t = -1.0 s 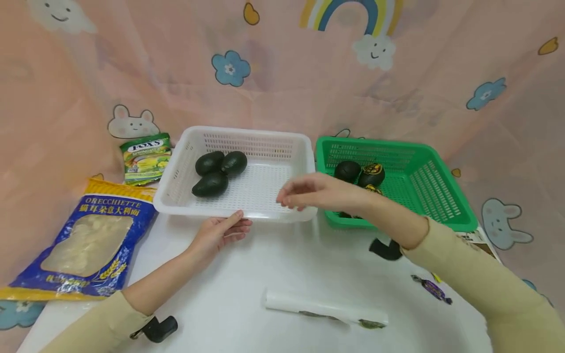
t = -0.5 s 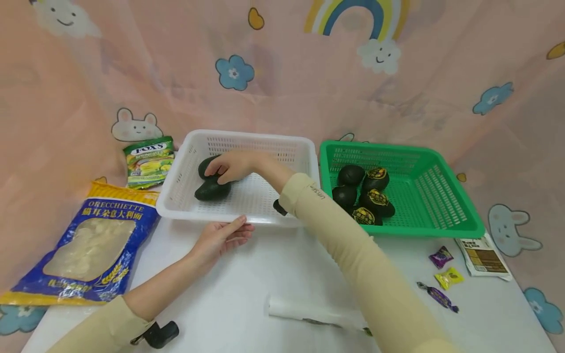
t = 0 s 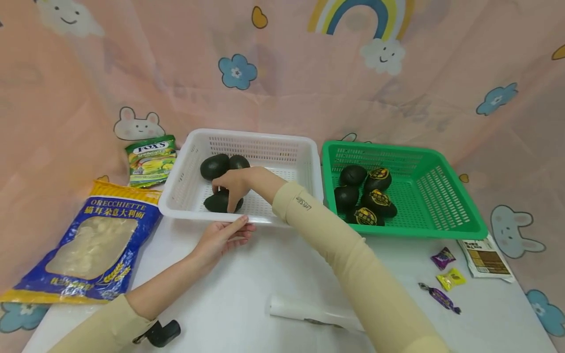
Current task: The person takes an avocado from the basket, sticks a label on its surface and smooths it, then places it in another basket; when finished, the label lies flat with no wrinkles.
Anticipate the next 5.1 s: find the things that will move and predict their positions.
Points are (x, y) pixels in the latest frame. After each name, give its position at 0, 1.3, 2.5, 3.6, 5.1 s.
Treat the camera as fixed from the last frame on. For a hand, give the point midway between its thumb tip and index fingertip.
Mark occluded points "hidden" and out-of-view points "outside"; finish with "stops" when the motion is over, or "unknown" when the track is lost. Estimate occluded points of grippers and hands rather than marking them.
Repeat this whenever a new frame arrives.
dark green avocado: (222, 203) (325, 269) stops
white rolled label backing sheet: (320, 313) (320, 313) (335, 316) (331, 307) (327, 300)
black and gold sticker: (313, 321) (313, 321) (317, 305) (324, 281) (328, 271)
black and gold sticker: hidden hidden (345, 304) (337, 324) (337, 324)
left hand: (252, 222) (258, 226) (304, 310) (304, 302) (315, 273)
right hand: (224, 204) (323, 271) (330, 300) (339, 282) (336, 263)

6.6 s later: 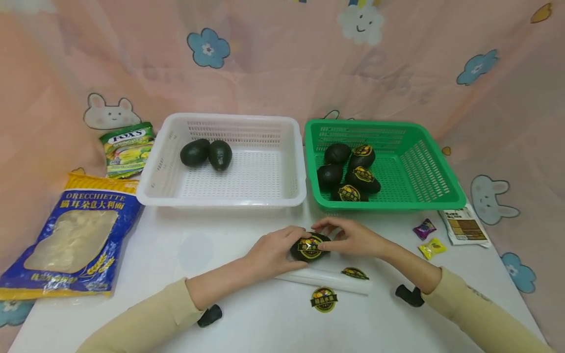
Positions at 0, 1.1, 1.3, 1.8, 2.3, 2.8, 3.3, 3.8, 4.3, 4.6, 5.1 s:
dark green avocado: (310, 247) (349, 174) stops
dark green avocado: (220, 155) (220, 155) (220, 155) (220, 155) (220, 155) (218, 157) (230, 176) (248, 163) (309, 239) (312, 246) (311, 248)
black and gold sticker: (309, 246) (354, 171) (358, 172) (350, 175) stops
left hand: (310, 253) (354, 172) (349, 176) (261, 221) (232, 204) stops
right hand: (318, 236) (362, 212) (361, 212) (359, 212) (269, 222) (214, 146) (219, 178) (238, 169) (301, 241) (306, 248) (305, 249)

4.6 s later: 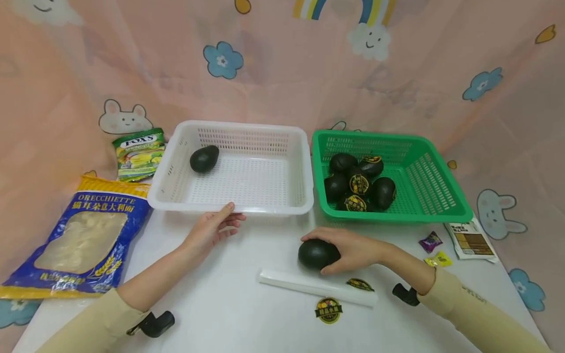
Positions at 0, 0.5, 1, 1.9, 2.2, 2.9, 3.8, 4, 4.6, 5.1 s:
black and gold sticker: (328, 310) (328, 310) (328, 310) (328, 309) (328, 313) (317, 256) stops
left hand: (241, 211) (242, 211) (284, 259) (298, 283) (296, 284) (310, 256) (307, 258) (307, 258) (315, 253) (317, 253)
right hand: (313, 257) (312, 258) (321, 264) (328, 308) (328, 305) (323, 247) (331, 258) (331, 258) (327, 254) (326, 251)

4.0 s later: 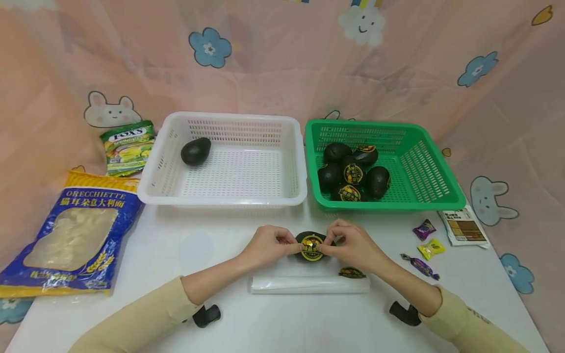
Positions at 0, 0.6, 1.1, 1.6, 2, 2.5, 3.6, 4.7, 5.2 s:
dark green avocado: (312, 245) (311, 246) (312, 246) (312, 247) (312, 246) (317, 252) (338, 189) stops
dark green avocado: (196, 151) (196, 151) (196, 151) (196, 151) (196, 151) (196, 151) (196, 151) (193, 155) (206, 172)
black and gold sticker: (312, 247) (310, 249) (311, 250) (310, 250) (312, 249) (313, 254) (331, 194) stops
left hand: (301, 250) (308, 245) (311, 245) (312, 244) (316, 249) (320, 250) (286, 230) (230, 205) (229, 205)
right hand: (325, 249) (321, 246) (320, 242) (317, 244) (316, 243) (349, 213) (366, 211) (193, 149) (203, 173)

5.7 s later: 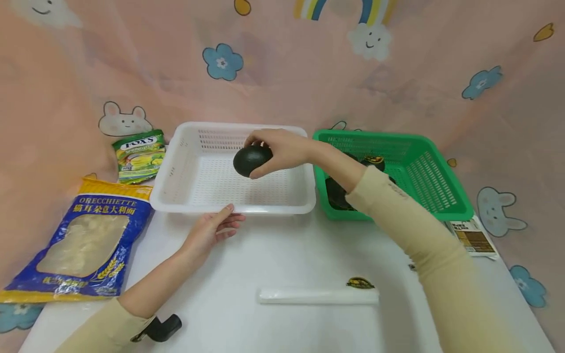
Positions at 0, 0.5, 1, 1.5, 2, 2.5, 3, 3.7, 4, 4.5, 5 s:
dark green avocado: (252, 161) (315, 249) (313, 255) stops
white rolled label backing sheet: (318, 296) (318, 296) (318, 296) (318, 296) (318, 296) (316, 302) (291, 307) (280, 286) stops
black and gold sticker: (360, 283) (360, 283) (360, 283) (360, 283) (360, 283) (356, 289) (330, 294) (316, 256) stops
left hand: (240, 212) (240, 212) (240, 212) (240, 211) (250, 220) (298, 290) (294, 309) (306, 259) (307, 259) (303, 257) (315, 257)
right hand: (250, 165) (308, 251) (307, 258) (307, 258) (339, 256) (364, 288) (341, 287) (330, 260) (331, 261) (333, 260) (325, 252)

